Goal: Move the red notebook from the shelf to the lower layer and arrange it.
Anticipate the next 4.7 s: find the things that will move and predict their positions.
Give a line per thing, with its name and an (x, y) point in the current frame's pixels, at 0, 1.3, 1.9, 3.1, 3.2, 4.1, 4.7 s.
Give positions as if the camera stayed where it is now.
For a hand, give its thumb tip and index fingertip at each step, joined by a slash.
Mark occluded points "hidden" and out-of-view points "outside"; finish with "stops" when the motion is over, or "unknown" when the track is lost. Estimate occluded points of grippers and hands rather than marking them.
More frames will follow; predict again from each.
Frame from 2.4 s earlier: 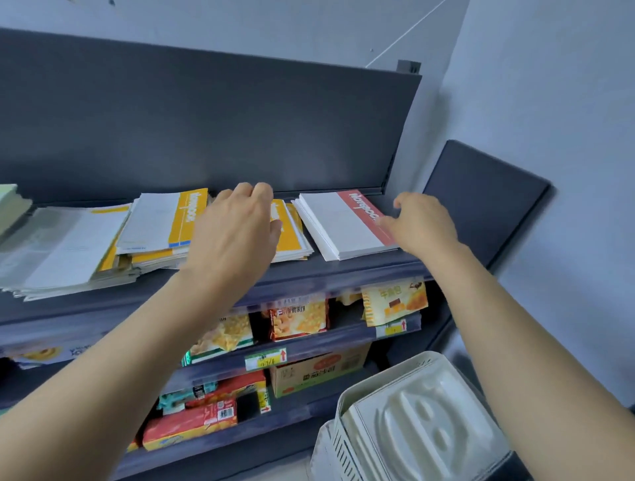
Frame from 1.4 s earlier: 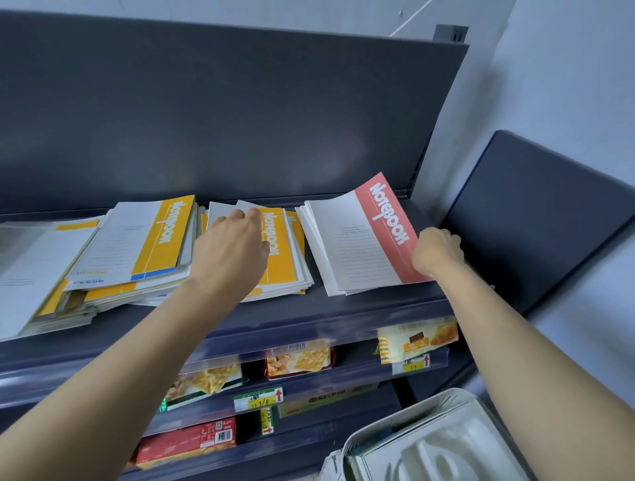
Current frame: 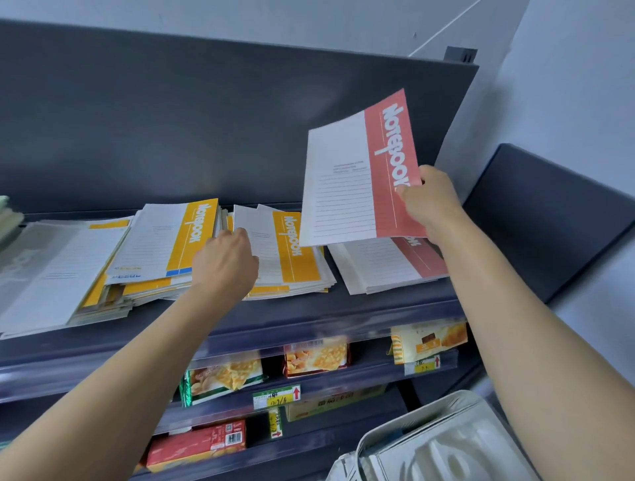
red and white notebook: (361, 177) (478, 185) (463, 186) hidden hidden hidden hidden
stack of red and white notebooks: (389, 260) (390, 243) (369, 223) outside hidden hidden hidden
left hand: (251, 249)/(240, 239) (373, 263)/(356, 254) (341, 241)/(330, 229) outside unknown
right hand: (402, 175)/(396, 178) (519, 188)/(518, 193) (500, 185)/(499, 198) unknown

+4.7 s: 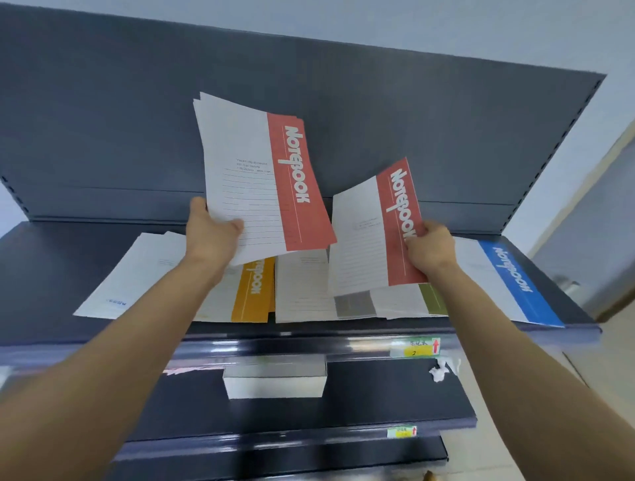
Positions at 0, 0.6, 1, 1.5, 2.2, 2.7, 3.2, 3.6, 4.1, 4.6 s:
red and white notebook: (375, 232) (333, 257) (323, 275) (329, 302) (329, 302) hidden hidden hidden hidden hidden
stack of red and white notebooks: (262, 182) (246, 201) (245, 211) (300, 222) (302, 248) (329, 268) (334, 303) (377, 278) (381, 275) hidden
red and white notebook: hidden hidden hidden hidden (368, 221) (405, 202) (343, 247) (326, 270) (329, 272) (339, 273)
left hand: (235, 216)/(219, 201) (220, 239)/(203, 224) (215, 245)/(201, 230) (264, 248)/(252, 235) (257, 259)/(258, 261) (294, 277)/(293, 276) (319, 265)/(307, 264) (295, 275)/(285, 272) (299, 279)/(282, 270) (312, 249)/(300, 230)
right hand: (409, 227)/(410, 227) (359, 244)/(361, 247) (354, 263)/(362, 266) (345, 246)/(337, 245) (418, 233)/(407, 235) (467, 217)/(458, 214) (392, 252)/(390, 255) (385, 280)/(385, 281) (381, 240)/(383, 248) (398, 229)/(410, 226)

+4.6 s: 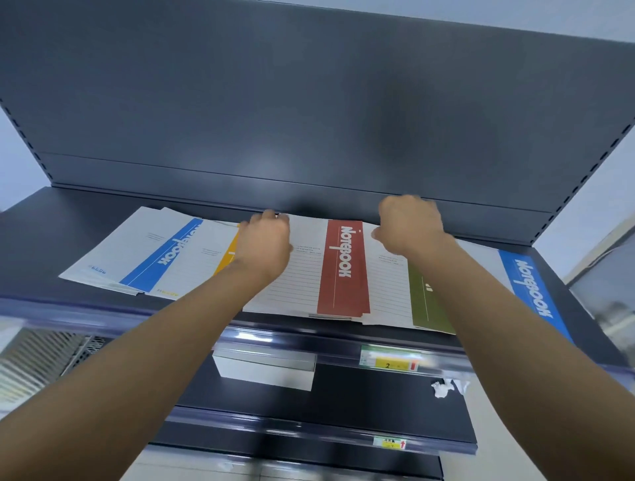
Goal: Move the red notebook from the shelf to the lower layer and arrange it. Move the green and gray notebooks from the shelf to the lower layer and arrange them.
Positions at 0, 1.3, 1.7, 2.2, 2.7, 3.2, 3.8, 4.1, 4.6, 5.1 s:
left hand: (288, 239)/(279, 217) outside unknown
right hand: (384, 226)/(394, 224) outside outside outside outside outside outside outside outside outside

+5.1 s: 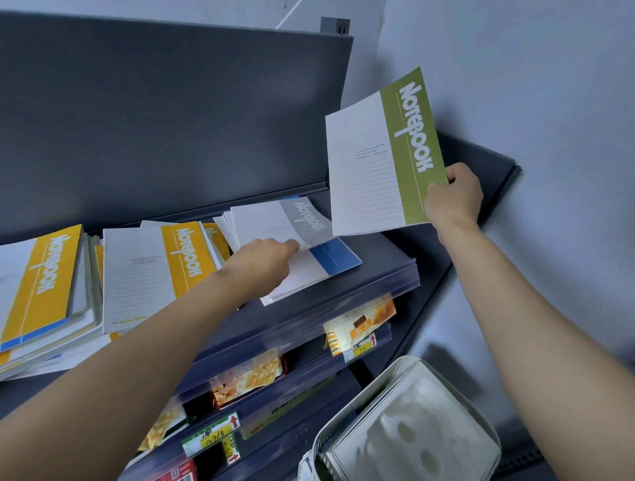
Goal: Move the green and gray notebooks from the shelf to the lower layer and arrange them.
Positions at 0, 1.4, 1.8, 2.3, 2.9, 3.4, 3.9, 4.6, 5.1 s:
green and white notebook: (385, 159) (312, 177) (398, 259) hidden hidden hidden hidden hidden hidden
gray and white notebook: (283, 228) (159, 256) (127, 389) hidden hidden hidden hidden hidden hidden
left hand: (280, 252)/(291, 245) (175, 254)/(118, 181) (195, 306)/(200, 245) outside unknown
right hand: (446, 192)/(437, 183) (381, 197)/(369, 194) (500, 335)/(485, 317) unknown

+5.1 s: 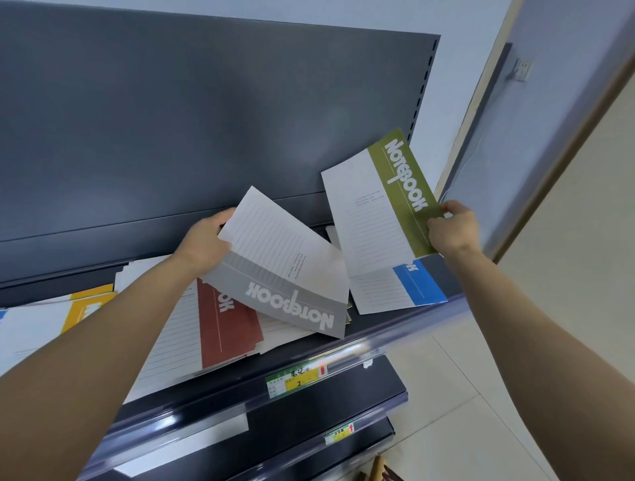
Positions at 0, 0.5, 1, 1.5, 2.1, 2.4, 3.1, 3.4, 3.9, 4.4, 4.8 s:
green and white notebook: (382, 206) (378, 201) (322, 252) (290, 288) stops
gray and white notebook: (278, 264) (251, 263) (182, 282) (128, 334) (175, 318) (192, 310) (147, 249) (139, 293) (139, 323) (180, 327) (159, 313)
left hand: (226, 238)/(247, 206) (191, 222)/(221, 189) (101, 237)/(136, 210) (40, 273)/(93, 246) (102, 254)/(141, 240) (142, 248)/(172, 242) (72, 277)/(83, 267) (65, 335)/(70, 325) (60, 374)/(38, 331) (64, 344)/(72, 337) (48, 347)/(46, 340)
right hand: (439, 224)/(433, 205) (436, 217)/(431, 205) (374, 247)/(366, 248) (319, 253)/(325, 262) (262, 245)/(265, 243) (257, 240)/(262, 241) (237, 197)/(244, 209) (194, 198)/(196, 198) (182, 218)/(187, 222) (225, 223)/(230, 227) (223, 228)/(229, 233)

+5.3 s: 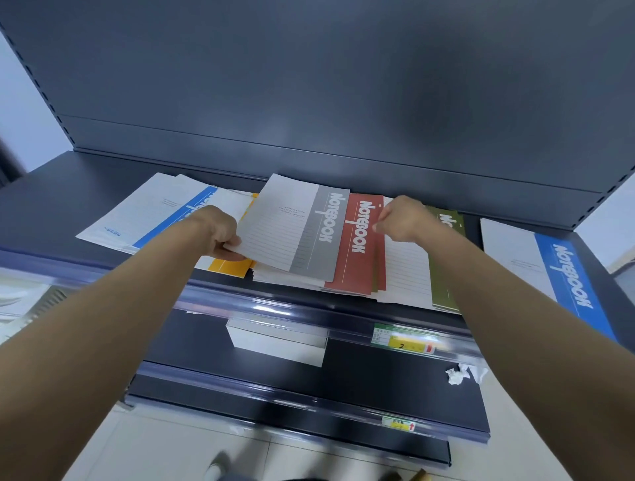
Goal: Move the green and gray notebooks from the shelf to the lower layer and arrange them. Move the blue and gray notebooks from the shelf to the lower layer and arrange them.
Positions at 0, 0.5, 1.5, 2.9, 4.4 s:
gray and white notebook: (294, 228) (318, 237) (324, 226) hidden hidden
left hand: (231, 243)/(237, 240) (269, 258)/(270, 252) (361, 244)/(357, 239) unknown
right hand: (376, 223)/(380, 227) (386, 207)/(392, 206) (428, 195)/(449, 198) outside outside

